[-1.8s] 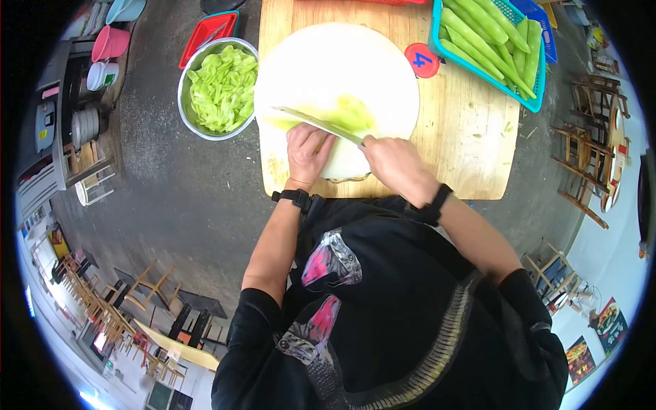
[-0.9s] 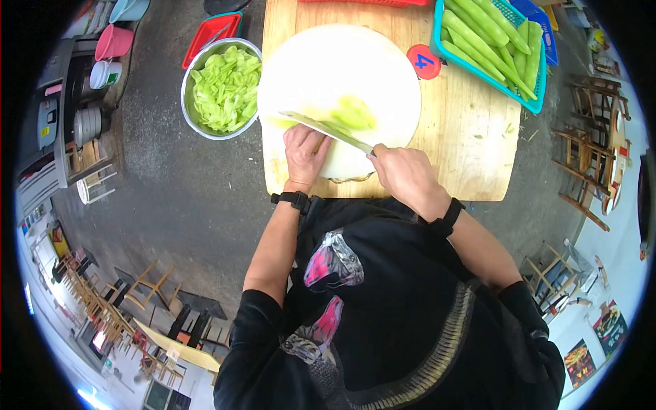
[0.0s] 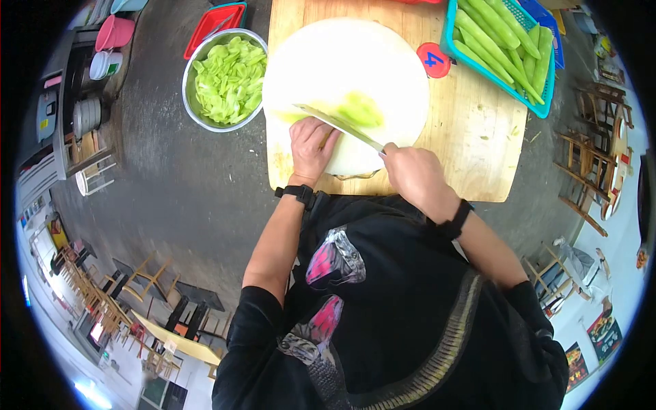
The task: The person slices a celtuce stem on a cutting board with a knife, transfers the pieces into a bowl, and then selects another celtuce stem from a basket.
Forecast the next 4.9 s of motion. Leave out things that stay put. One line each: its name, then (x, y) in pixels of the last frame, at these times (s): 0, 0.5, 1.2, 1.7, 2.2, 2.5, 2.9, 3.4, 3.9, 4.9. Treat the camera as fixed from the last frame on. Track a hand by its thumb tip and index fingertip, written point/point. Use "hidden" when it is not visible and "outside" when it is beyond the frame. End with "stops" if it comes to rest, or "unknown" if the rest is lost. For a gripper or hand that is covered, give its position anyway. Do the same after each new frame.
steel cleaver: (343, 127) (338, 120) (320, 115) (338, 125) (339, 130) (342, 130) (326, 119) (337, 120) (357, 119) (351, 136)
peeled celtuce stem piece: (311, 119) (312, 119) (311, 119) (309, 118) (308, 119) (308, 119) (307, 119) (319, 123) (336, 129) (318, 123)
right hand: (384, 157)/(395, 161) (376, 147)/(388, 151) (362, 137)/(370, 139) (378, 152)/(390, 157) (382, 162)/(392, 162) (385, 161)/(394, 163) (362, 145)/(372, 146) (374, 143)/(382, 147) (388, 151)/(396, 158) (390, 169)/(399, 169)

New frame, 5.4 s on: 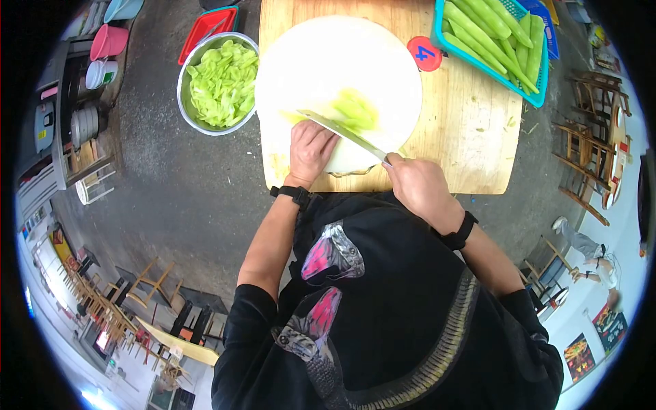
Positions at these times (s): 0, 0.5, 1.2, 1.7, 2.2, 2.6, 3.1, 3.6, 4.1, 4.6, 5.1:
steel cleaver: (346, 133) (334, 126) (335, 129) (339, 131) (343, 132) (330, 122) (336, 129) (338, 131) (339, 131) (318, 115) (335, 130)
right hand: (387, 167)/(395, 168) (375, 155)/(384, 158) (375, 159)/(386, 162) (379, 162)/(390, 164) (384, 163)/(394, 164) (370, 151)/(378, 152) (373, 159)/(386, 161) (378, 161)/(388, 162) (388, 163)/(391, 165) (354, 137)/(365, 140) (373, 159)/(385, 160)

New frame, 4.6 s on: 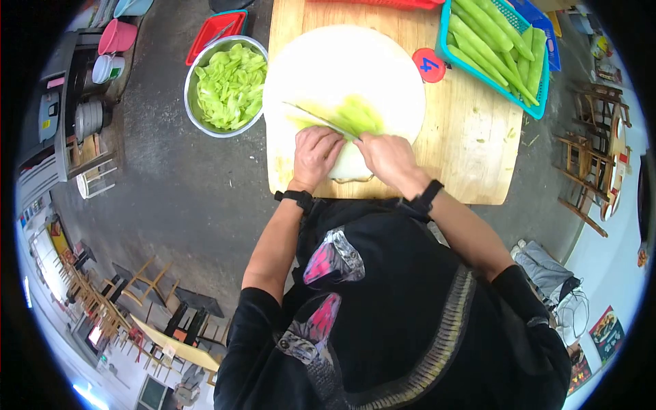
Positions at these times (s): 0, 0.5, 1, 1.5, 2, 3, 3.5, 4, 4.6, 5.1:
steel cleaver: (324, 121) (341, 136) (318, 123) (337, 136) (341, 137) (338, 136) (321, 124) (334, 136) (310, 122) (331, 135)
left hand: (341, 143)/(338, 138) (338, 143)/(334, 138) (339, 144)/(336, 139) (337, 143)/(331, 138) (337, 143)/(332, 138) (336, 143)/(331, 138) (336, 142)/(334, 137) (331, 141)/(329, 136) stops
right hand: (358, 145)/(369, 147) (377, 166)/(388, 167) (356, 146)/(366, 148) (374, 164)/(384, 166) (379, 166)/(388, 168) (375, 165)/(386, 166) (355, 146)/(366, 147) (373, 163)/(384, 164) (349, 145)/(358, 146) (369, 164)/(380, 164)

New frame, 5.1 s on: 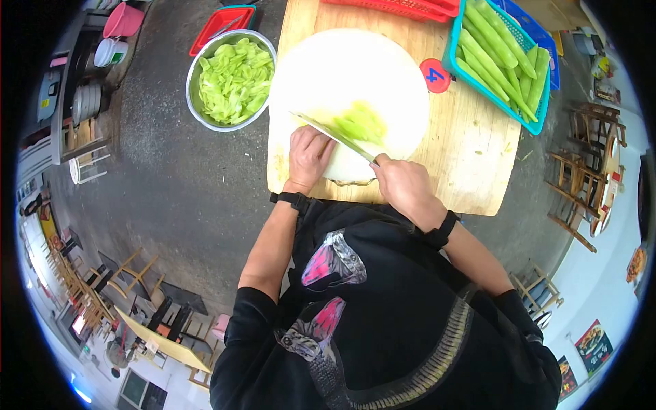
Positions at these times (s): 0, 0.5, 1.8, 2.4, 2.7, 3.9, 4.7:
steel cleaver: (337, 136) (341, 138) (322, 125) (326, 130) (329, 132) (324, 131) (331, 135)
left hand: (333, 142)/(329, 136) (331, 140)/(329, 134) (330, 140)/(328, 134) (324, 138)/(322, 132) stops
right hand: (373, 168)/(383, 169) (378, 170)/(388, 172) (361, 151)/(365, 151) (359, 158)/(371, 161) (363, 160)/(374, 162) (360, 161)/(369, 163) (369, 167)/(378, 169)

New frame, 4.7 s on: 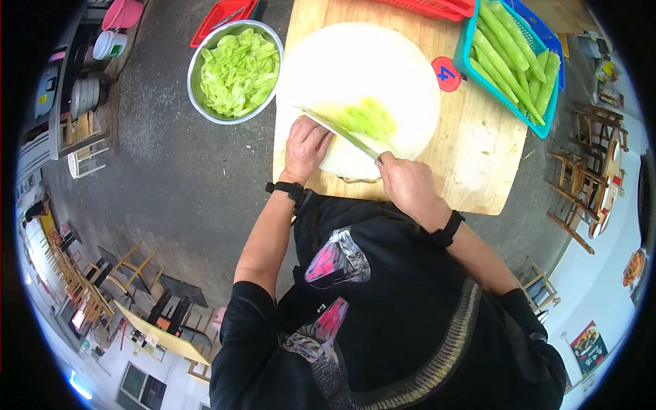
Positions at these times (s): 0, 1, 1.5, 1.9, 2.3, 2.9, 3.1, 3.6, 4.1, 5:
steel cleaver: (342, 132) (332, 126) (321, 117) (342, 122) (341, 114) (367, 126) (401, 144) (409, 135) (432, 156) (397, 126)
peeled celtuce stem piece: (313, 119) (311, 115) (311, 116) (320, 119) (322, 122) (324, 115) (327, 117) (328, 120) (341, 120) (321, 122)
left hand: (329, 134)/(327, 127) (326, 131)/(322, 125) (326, 130)/(322, 124) (326, 128)/(325, 122) (326, 129)/(324, 120) (327, 130)/(325, 123) (326, 132)/(326, 123) (332, 126)/(332, 114) (356, 93)/(355, 88) (319, 134)/(317, 127)
right hand: (380, 167)/(389, 169) (369, 159)/(379, 164) (353, 145)/(363, 147) (363, 151)/(372, 154) (369, 148)/(377, 152) (392, 161)/(395, 164) (412, 177)/(414, 190) (411, 170)/(407, 183) (430, 192)/(426, 204) (402, 175)/(398, 187)

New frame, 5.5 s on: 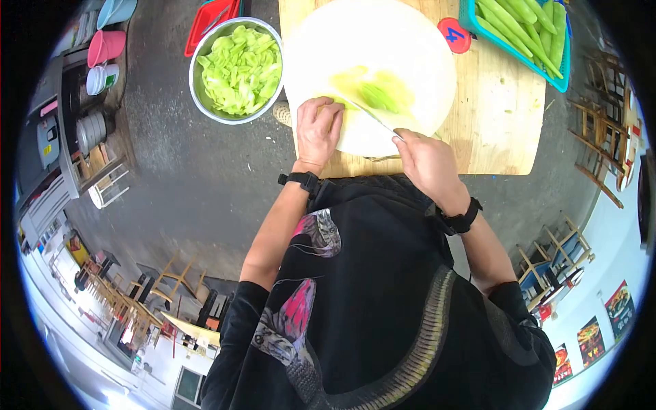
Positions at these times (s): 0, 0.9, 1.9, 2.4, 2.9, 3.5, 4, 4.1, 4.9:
steel cleaver: (365, 111) (356, 113) (330, 95) (354, 112) (348, 108) (361, 104) (347, 109) stops
peeled celtuce stem piece: (334, 101) (328, 105) (329, 102) (329, 105) (328, 105) (333, 99) (321, 100) stops
left hand: (339, 113)/(339, 107) (339, 116)/(339, 105) (341, 114)/(342, 105) (341, 113)/(338, 105) (340, 115)/(337, 102) (343, 110)/(337, 103) (335, 111)/(328, 101) stops
right hand: (399, 140)/(399, 138) (401, 145)/(401, 137) (376, 122)/(376, 116) (397, 142)/(398, 135) (398, 140)/(398, 132) (390, 131)/(395, 130) (393, 139)/(397, 137) (393, 139)/(398, 138) (399, 142)/(399, 135)

